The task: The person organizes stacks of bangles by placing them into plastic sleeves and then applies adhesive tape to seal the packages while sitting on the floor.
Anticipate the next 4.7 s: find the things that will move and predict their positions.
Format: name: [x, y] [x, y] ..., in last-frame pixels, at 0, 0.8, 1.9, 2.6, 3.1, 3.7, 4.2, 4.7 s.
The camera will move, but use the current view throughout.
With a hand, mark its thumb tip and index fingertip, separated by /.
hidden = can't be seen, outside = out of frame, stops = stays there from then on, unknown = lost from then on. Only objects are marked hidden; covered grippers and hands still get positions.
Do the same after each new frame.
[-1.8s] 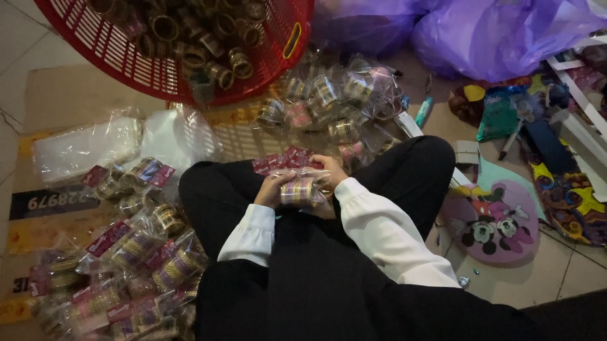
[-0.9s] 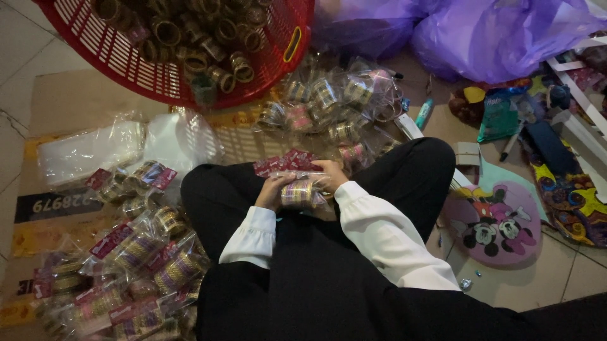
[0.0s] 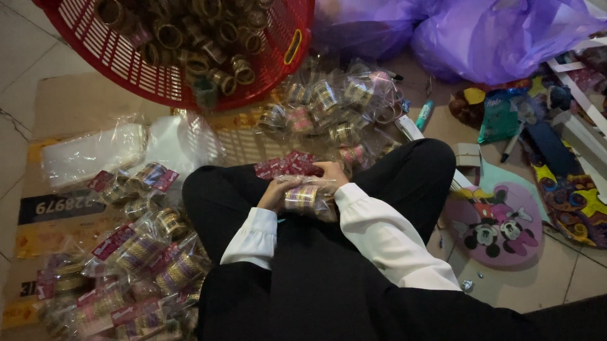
left hand: [305, 181]/[304, 179] [302, 177]/[302, 175] [304, 182]/[303, 179] [305, 183]/[304, 180] [301, 181]/[300, 179] [303, 185]/[304, 183] [300, 180]/[299, 178] [292, 173]/[292, 173]
right hand: [309, 179]/[308, 167] [308, 179]/[308, 165] [305, 184]/[305, 169] [309, 180]/[307, 164] [307, 181]/[305, 171] [304, 185]/[303, 178] [305, 184]/[300, 171] [315, 162]/[311, 163]

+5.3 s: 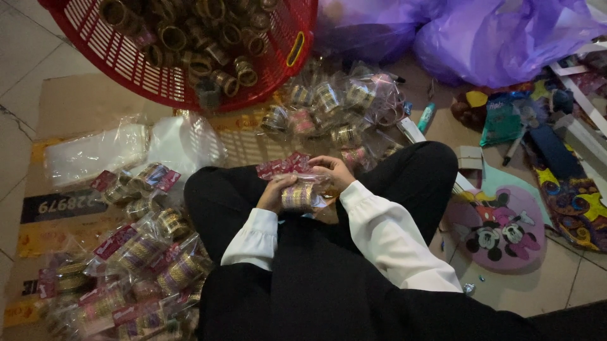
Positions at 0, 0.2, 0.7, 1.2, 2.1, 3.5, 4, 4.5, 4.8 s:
clear bag of purple and gold bangles: [298, 196] [299, 197] [303, 199] [302, 198] [309, 212] [308, 209] [290, 200] stops
maroon header card: hidden hidden hidden hidden [311, 172] [308, 188] [302, 181] stops
left hand: [300, 176]/[300, 175] [302, 179]/[301, 176] [304, 183]/[304, 179] [307, 180]/[306, 178] [310, 195]/[306, 192] [315, 190]/[305, 189] [284, 180]/[281, 178] [281, 180]/[278, 182] [286, 177]/[282, 181]
right hand: [312, 168]/[309, 161] [315, 162]/[313, 154] [309, 167]/[306, 161] [307, 177]/[304, 166] [317, 175]/[318, 169] [311, 189]/[310, 180] [311, 203]/[314, 192] [314, 193]/[313, 191] [303, 196]/[310, 193]

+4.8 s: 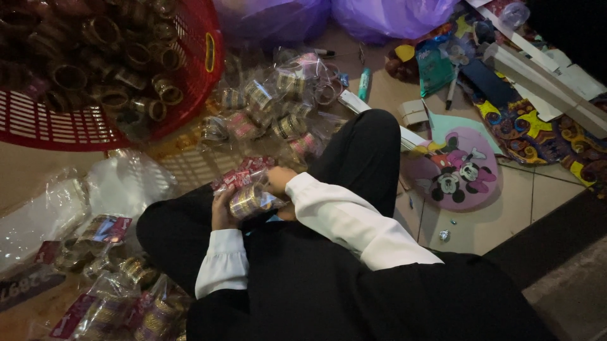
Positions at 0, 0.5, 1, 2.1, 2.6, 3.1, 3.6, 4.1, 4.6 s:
clear bag of purple and gold bangles: [248, 201] [249, 200] [250, 200] [252, 200] [252, 201] [252, 201] [260, 205] [265, 208] [264, 207]
maroon header card: [249, 178] [247, 179] [248, 180] [246, 180] [247, 180] [249, 180] [259, 183] [264, 188] [265, 187]
left hand: [235, 180]/[233, 185] [237, 182]/[234, 185] [241, 183]/[236, 187] [246, 180]/[240, 184] [246, 180]/[241, 183] [247, 181]/[242, 185] [259, 184]/[253, 184] [264, 187]/[258, 191] [265, 188]/[258, 186]
right hand: [266, 192]/[273, 186] [255, 159]/[264, 161] [259, 160]/[275, 148] [265, 158]/[269, 154] [264, 158]/[268, 154] [263, 158]/[269, 153] [269, 155]/[272, 150] [253, 159]/[269, 151] [260, 151]/[268, 150]

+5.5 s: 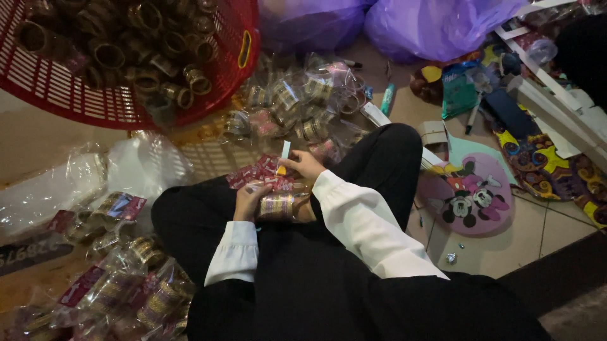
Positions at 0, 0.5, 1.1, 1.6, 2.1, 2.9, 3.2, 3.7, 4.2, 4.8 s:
small metal and yellow stapler: [285, 157] [283, 158] [280, 163] [280, 163] [279, 163] [281, 162] [281, 162] [280, 163] [278, 165] [278, 169]
right hand: [277, 159]/[282, 160] [275, 159]/[282, 163] [273, 167]/[278, 165] [273, 166]/[280, 165] [271, 169]/[277, 165] [274, 166]/[279, 164] [273, 166]/[278, 164] [274, 168]/[279, 166] [272, 175]/[272, 162] [270, 179]/[274, 165]

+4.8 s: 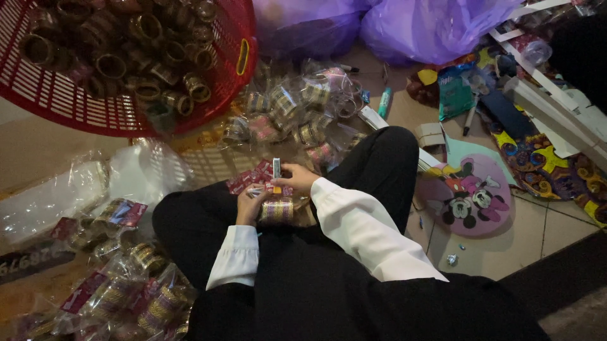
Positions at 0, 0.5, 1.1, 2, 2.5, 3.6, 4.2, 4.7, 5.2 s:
clear bag of purple and gold bangles: [278, 211] [278, 211] [278, 211] [266, 201] [265, 199] [243, 186] [90, 210] [77, 209] [69, 263]
maroon header card: [281, 192] [280, 192] [280, 192] [265, 179] [263, 178] [229, 174] [68, 233] [51, 223] [64, 239]
small metal and yellow stapler: [277, 173] [278, 172] [277, 171] hidden hidden [289, 199] stops
left hand: [276, 192]/[269, 188] [278, 185]/[273, 185] [284, 189]/[275, 188] [257, 180]/[254, 177] [256, 181]/[253, 177] [230, 188]/[229, 183] [114, 203]/[96, 209] [92, 207]/[71, 206] [72, 227]/[88, 231]
right hand: [270, 183]/[273, 169] [270, 179]/[272, 172] [270, 181]/[274, 176] [286, 186]/[289, 188] [286, 184]/[288, 187] [288, 201]/[292, 192] [290, 202]/[295, 194] stops

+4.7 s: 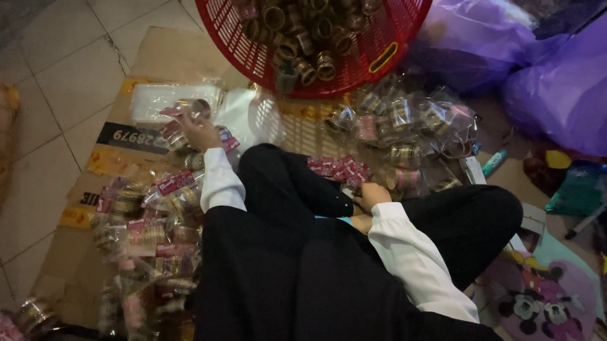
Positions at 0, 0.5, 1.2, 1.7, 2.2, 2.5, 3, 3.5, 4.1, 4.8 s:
clear bag of purple and gold bangles: [193, 112] [166, 150] [168, 143] stops
maroon header card: [172, 113] [172, 129] [176, 126] stops
clear bag of gold bangles: [404, 153] [404, 153] [404, 153] [404, 153] [404, 153] [404, 153] [411, 153] [396, 158] [359, 172] [352, 178]
left hand: [201, 117]/[189, 108] [182, 124]/[189, 133] [250, 129]/[230, 128] [333, 166]/[328, 156] [340, 168]/[339, 166] [346, 171]/[341, 177] [347, 171]/[343, 177] [350, 166]/[347, 161] [350, 164]/[345, 162] [334, 157]/[335, 158]
right hand: [356, 200]/[361, 193] [356, 200]/[364, 195] [354, 194]/[361, 191] [398, 161]/[406, 154] [380, 179]/[384, 177] [414, 166]/[427, 152] [407, 169]/[415, 157] [408, 164]/[418, 150] [373, 176]/[377, 160] [376, 169]/[373, 163]

